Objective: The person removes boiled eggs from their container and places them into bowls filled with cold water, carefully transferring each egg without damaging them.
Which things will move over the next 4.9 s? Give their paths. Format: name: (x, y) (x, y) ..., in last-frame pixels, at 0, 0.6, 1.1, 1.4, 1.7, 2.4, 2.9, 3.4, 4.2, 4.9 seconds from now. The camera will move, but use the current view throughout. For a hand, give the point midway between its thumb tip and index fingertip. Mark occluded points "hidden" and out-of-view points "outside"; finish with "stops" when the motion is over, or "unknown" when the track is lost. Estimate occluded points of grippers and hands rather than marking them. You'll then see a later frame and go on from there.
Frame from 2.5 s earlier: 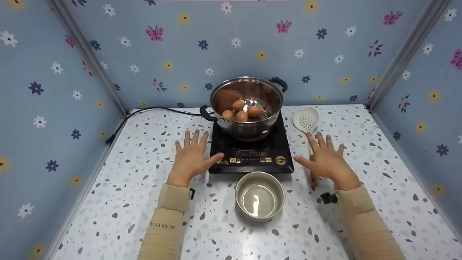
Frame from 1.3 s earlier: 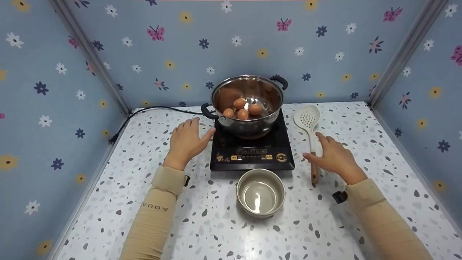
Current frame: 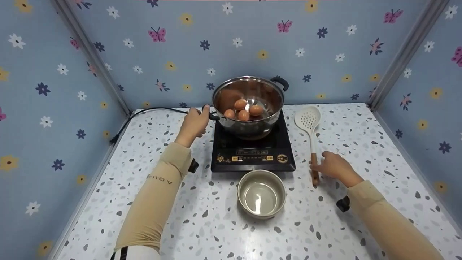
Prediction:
white slotted spoon with wooden handle: (311, 135) (311, 135) (311, 135) (311, 136) (311, 135) (312, 134) (313, 134) (311, 135) (328, 116) (332, 104)
right hand: (312, 156) (307, 167) (306, 168) (308, 168) (310, 165) (309, 161) (313, 157) (316, 155) (336, 143) (344, 132)

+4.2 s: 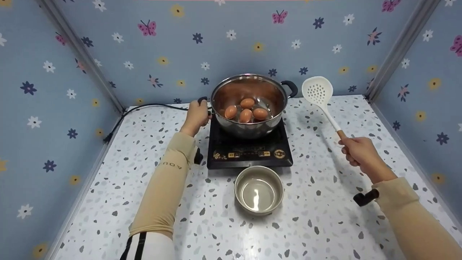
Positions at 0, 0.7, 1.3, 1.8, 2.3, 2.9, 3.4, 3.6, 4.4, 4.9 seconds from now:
white slotted spoon with wooden handle: (325, 110) (329, 98) (321, 86) (311, 82) (295, 81) (281, 83) (275, 88) (275, 91) (270, 95) (268, 96)
right hand: (333, 137) (342, 126) (340, 115) (334, 106) (322, 100) (308, 95) (301, 96) (300, 98) (295, 101) (294, 102)

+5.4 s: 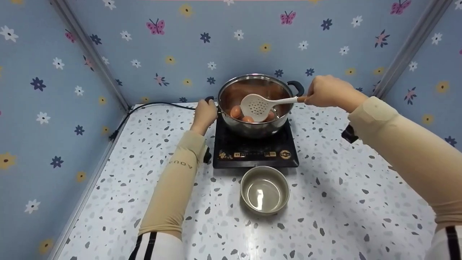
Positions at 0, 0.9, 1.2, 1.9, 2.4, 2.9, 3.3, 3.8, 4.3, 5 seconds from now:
white slotted spoon with wooden handle: (274, 103) (273, 112) (271, 111) (271, 112) (269, 117) (267, 115) (268, 113) (273, 115) (276, 113) (268, 114)
brown egg: (248, 120) hidden hidden hidden (247, 121) (249, 115) (248, 117) hidden hidden (236, 112)
right hand: (300, 104) (301, 107) (300, 106) (300, 106) (301, 106) (299, 106) (300, 105) (305, 101) (311, 101) (302, 107)

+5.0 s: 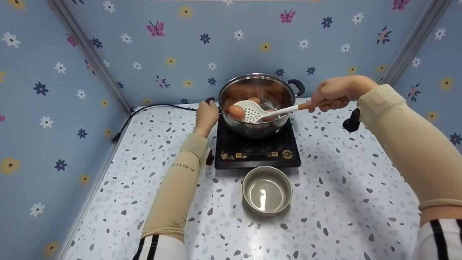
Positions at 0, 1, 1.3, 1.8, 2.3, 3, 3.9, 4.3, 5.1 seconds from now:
white slotted spoon with wooden handle: (269, 113) (273, 106) (276, 105) (281, 109) (286, 114) (291, 124) (291, 152) (291, 164) (293, 176)
brown egg: (237, 112) (242, 99) (244, 96) (251, 101) (259, 114) (273, 124) (275, 154) (275, 168) (278, 181)
right hand: (303, 106) (308, 107) (313, 107) (321, 110) (330, 115) (337, 123) (338, 145) (336, 156) (337, 164)

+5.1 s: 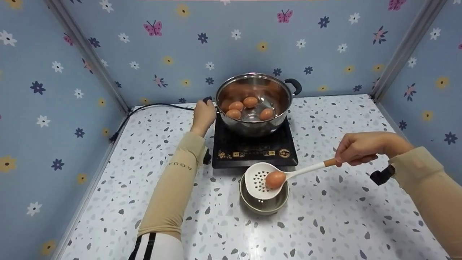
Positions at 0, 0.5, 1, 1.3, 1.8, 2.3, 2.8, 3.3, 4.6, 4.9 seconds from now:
white slotted spoon with wooden handle: (290, 175) (290, 179) (289, 180) (288, 179) (287, 177) (286, 167) (285, 156) (284, 142) (285, 105) (286, 101)
brown egg: (275, 180) (274, 186) (255, 198) (258, 200) (260, 202) stops
right hand: (333, 162) (331, 164) (329, 165) (328, 165) (328, 162) (327, 156) (330, 149) (331, 141) (326, 119) (325, 117)

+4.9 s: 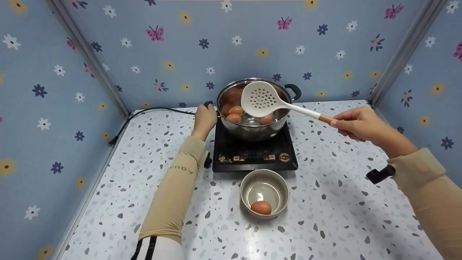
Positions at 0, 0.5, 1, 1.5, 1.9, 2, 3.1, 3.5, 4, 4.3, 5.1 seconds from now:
white slotted spoon with wooden handle: (286, 105) (283, 102) (278, 102) (275, 107) (274, 105) (274, 106) (264, 113) (261, 116) (258, 117) (258, 117) (263, 114)
brown egg: (234, 118) (234, 118) (234, 118) (234, 118) (234, 118) (234, 118) (234, 118) (234, 119) (234, 119) (233, 117) (239, 110)
right hand: (324, 121) (317, 116) (310, 113) (302, 110) (297, 109) (296, 109) (286, 111) (286, 113) (287, 115) (287, 114) (296, 115)

